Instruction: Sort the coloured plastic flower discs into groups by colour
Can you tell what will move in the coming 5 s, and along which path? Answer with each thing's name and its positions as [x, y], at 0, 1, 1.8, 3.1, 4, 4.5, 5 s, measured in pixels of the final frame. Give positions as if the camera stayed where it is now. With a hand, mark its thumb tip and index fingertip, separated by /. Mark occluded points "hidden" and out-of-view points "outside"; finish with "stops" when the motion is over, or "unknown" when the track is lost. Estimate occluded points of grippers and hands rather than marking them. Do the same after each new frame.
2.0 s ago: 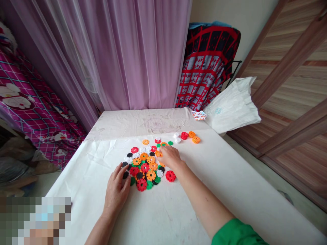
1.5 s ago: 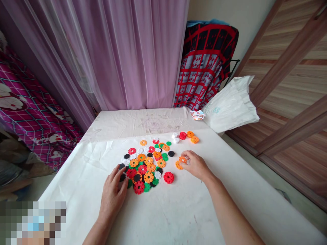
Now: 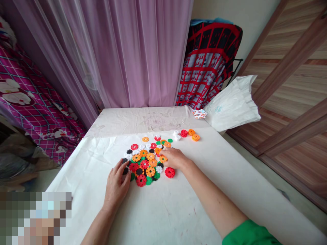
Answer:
orange flower disc: [163, 159] [181, 160] [181, 162] hidden hidden hidden hidden
orange flower disc: [150, 171] [150, 171] [151, 169] [181, 160] [181, 160] [181, 160] hidden
orange flower disc: [158, 151] [158, 151] [158, 151] [158, 151] [158, 149] [184, 159] [181, 160]
right hand: [166, 163]/[159, 157] [183, 164]/[180, 157] [152, 173]/[151, 165] [180, 163]/[179, 157] [158, 152]/[159, 147] [186, 162]/[185, 159] [183, 162]/[181, 159]

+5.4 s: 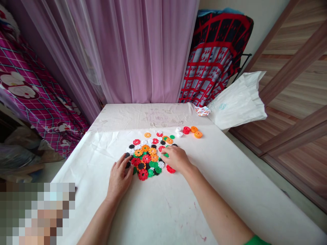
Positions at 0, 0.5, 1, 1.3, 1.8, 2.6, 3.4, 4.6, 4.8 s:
orange flower disc: [154, 157] [161, 153] [185, 156] [183, 156] [183, 156] [183, 157] hidden hidden hidden
orange flower disc: [152, 151] [152, 151] [152, 151] [152, 151] [152, 151] [187, 149] [182, 157] hidden hidden
orange flower disc: [169, 141] [169, 141] [169, 141] [169, 141] [169, 141] [169, 141] [169, 141] [185, 154] [183, 155]
right hand: [164, 156]/[163, 156] [161, 158]/[161, 152] [187, 159]/[185, 155] [184, 159]/[182, 155] [170, 151]/[167, 151] [186, 151]/[184, 147] [183, 150]/[180, 148] [184, 156]/[184, 152] [183, 158]/[183, 150]

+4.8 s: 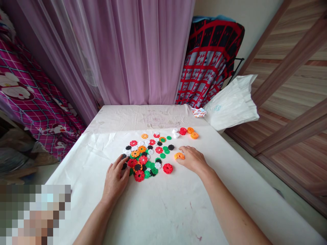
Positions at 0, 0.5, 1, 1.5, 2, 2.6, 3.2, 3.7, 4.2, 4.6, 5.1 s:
stack of orange flower discs: [178, 157] [185, 154] [197, 140] stops
red flower disc: [139, 176] [139, 176] [139, 176] [139, 176] [139, 176] [139, 176] [150, 178] [168, 169] [173, 164] [171, 165] [168, 167]
left hand: [128, 166]/[128, 158] [128, 166]/[128, 158] [128, 167]/[127, 159] [128, 167]/[128, 159] [132, 170]/[135, 163] [137, 177]/[137, 166] [147, 176]/[144, 178] [159, 173]/[157, 173] [166, 184]/[163, 168] [164, 182]/[161, 168] [134, 173]/[131, 163]
right hand: [179, 159]/[179, 151] [184, 156]/[185, 148] [194, 142]/[198, 136] [203, 147]/[205, 143] [185, 158]/[183, 157] [180, 160]/[177, 159] [170, 171]/[167, 161] [168, 173]/[166, 165] [172, 167]/[171, 161] [170, 168]/[169, 160] [169, 170]/[167, 164]

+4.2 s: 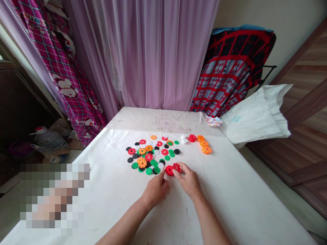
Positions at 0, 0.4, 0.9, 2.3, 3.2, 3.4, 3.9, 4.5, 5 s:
red flower disc: [149, 157] [149, 157] [149, 157] [148, 159] [171, 168] [171, 168] [170, 170] [170, 170] hidden
red flower disc: [165, 152] [165, 152] [165, 152] [165, 152] [165, 152] [165, 152] [165, 152] [172, 162] [171, 169]
left hand: [166, 183]/[166, 169] [164, 181]/[164, 169] [139, 166]/[138, 158] [118, 156]/[117, 150] stops
right hand: [174, 170]/[175, 164] [172, 170]/[173, 163] [171, 172]/[170, 166] [147, 162]/[149, 160] [173, 171]/[171, 163] [172, 171]/[170, 162] [166, 155]/[166, 152] [170, 164]/[170, 158] [172, 171]/[170, 164]

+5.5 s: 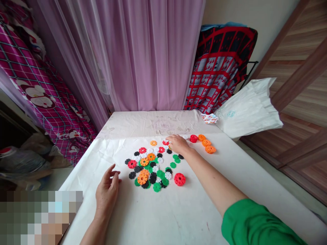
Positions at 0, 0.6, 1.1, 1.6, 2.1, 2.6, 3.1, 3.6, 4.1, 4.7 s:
red flower disc: [166, 142] [166, 143] [164, 143] [181, 165] [180, 178] [179, 178] [179, 179] [179, 179] [179, 179] hidden
red flower disc: [161, 150] [161, 150] [161, 150] [161, 150] [161, 150] [161, 150] [161, 150] [162, 148] [182, 173] [179, 178]
right hand: [172, 144]/[166, 142] [168, 145]/[165, 144] [164, 146]/[164, 142] [181, 160]/[181, 159] [180, 174]/[182, 173] [182, 179]/[180, 174] [169, 153]/[167, 152] [162, 152]/[162, 148] [183, 178]/[179, 170] [183, 178]/[177, 169]

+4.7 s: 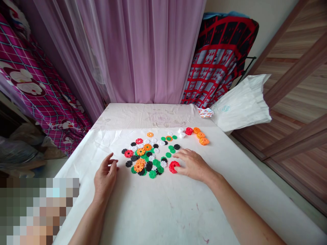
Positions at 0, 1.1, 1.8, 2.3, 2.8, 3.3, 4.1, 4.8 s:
red flower disc: [139, 141] [152, 138] [176, 166] [174, 168] [174, 168] [174, 168] hidden hidden
red flower disc: [129, 153] [129, 153] [129, 153] [129, 153] [129, 153] [156, 150] [175, 164] [175, 166]
right hand: [177, 166]/[172, 159] [154, 138]/[154, 139] [178, 162]/[177, 162] [164, 157]/[162, 157] [128, 157]/[126, 153] [153, 150]/[151, 149] [177, 168]/[170, 161] [174, 172]/[169, 157]

